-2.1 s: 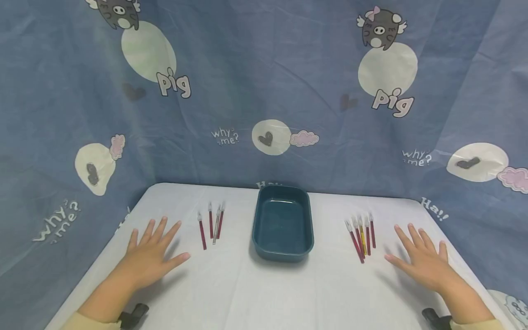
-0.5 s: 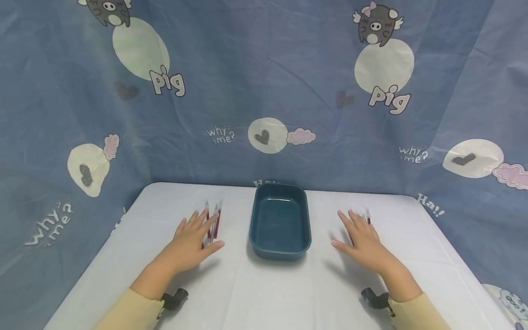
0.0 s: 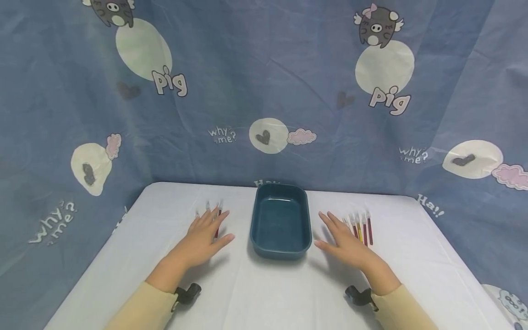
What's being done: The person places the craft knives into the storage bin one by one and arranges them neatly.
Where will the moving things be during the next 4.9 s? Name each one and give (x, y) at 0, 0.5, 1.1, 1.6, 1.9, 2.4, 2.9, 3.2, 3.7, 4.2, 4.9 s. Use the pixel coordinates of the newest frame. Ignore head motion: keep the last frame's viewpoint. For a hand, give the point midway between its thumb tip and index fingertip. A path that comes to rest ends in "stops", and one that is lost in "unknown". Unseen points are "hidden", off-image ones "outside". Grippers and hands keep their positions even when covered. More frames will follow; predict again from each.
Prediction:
red craft knife: (200, 230) (200, 230) (200, 230) (200, 230) (200, 230) (200, 229) (198, 230) (197, 231) (195, 231) (195, 227) (209, 219)
left hand: (224, 222) (217, 215) (204, 212) (194, 215) (194, 218) (196, 224) (195, 227) (193, 227) (190, 227) (190, 223) (203, 212)
right hand: (309, 226) (301, 226) (296, 228) stops

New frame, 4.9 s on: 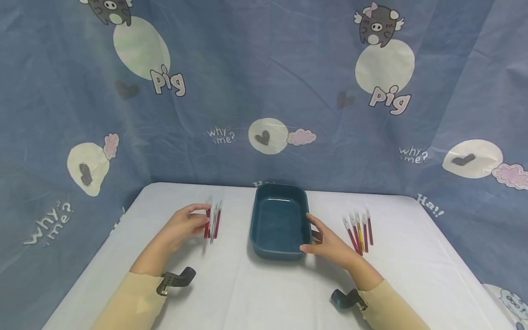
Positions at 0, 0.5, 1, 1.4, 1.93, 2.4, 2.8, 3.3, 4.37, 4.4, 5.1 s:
red craft knife: (208, 219) (226, 213) (246, 206) (263, 204) (284, 210) (293, 216) (296, 222) stops
left hand: (202, 213) (220, 209) (241, 202) (257, 200) (279, 205) (288, 211) (290, 219) (291, 220) (291, 212) (291, 211) (275, 208)

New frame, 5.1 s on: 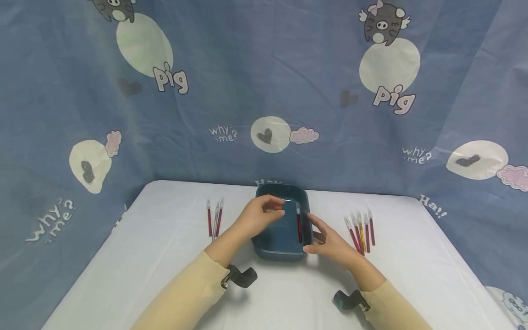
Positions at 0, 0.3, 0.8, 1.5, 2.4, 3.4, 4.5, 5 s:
red craft knife: (209, 219) (209, 219) (209, 219) (209, 219) (209, 220) (207, 220) (208, 217) (223, 211)
left hand: (277, 207) (261, 207) (229, 206) (202, 208) (203, 212) (201, 215) (202, 209) (217, 203)

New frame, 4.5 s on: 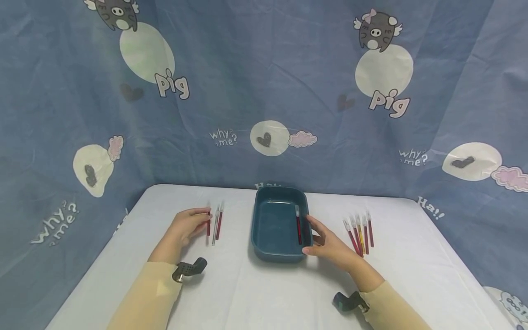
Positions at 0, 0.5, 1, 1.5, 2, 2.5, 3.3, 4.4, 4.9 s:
red craft knife: (209, 219) (224, 213) (250, 210) (274, 211) (289, 217) (290, 222) (290, 224) (295, 225) (295, 225)
left hand: (203, 212) (217, 206) (244, 205) (269, 206) (284, 212) (284, 217) (286, 221) (286, 207) (271, 203)

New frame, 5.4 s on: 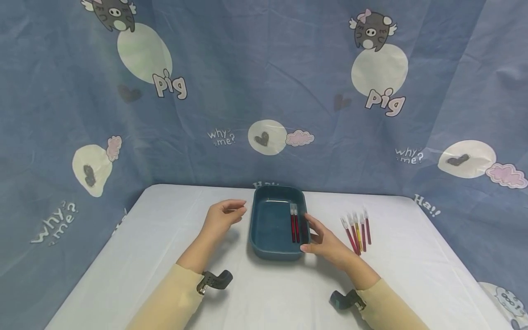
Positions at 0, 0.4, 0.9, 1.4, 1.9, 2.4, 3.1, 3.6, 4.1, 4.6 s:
silver craft knife: (214, 224) (214, 224) (214, 224) (215, 224) (213, 225) (213, 224) (211, 225) (216, 223) (225, 217) (242, 218)
left hand: (238, 205) (223, 209) (211, 214) (210, 217) (209, 219) (210, 220) (207, 218) (211, 216) (220, 212) (238, 213)

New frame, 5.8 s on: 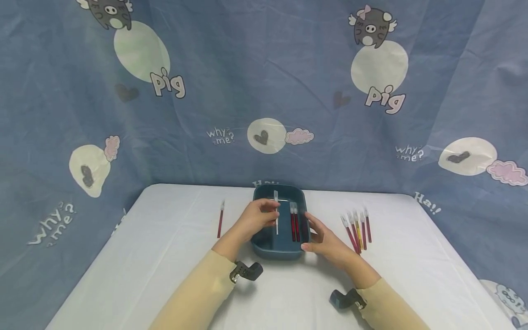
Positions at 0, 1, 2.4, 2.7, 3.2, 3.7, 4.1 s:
silver craft knife: (276, 213) (288, 219) stops
left hand: (272, 210) (281, 219) (281, 221) (281, 218) (278, 201) (272, 202) (260, 204)

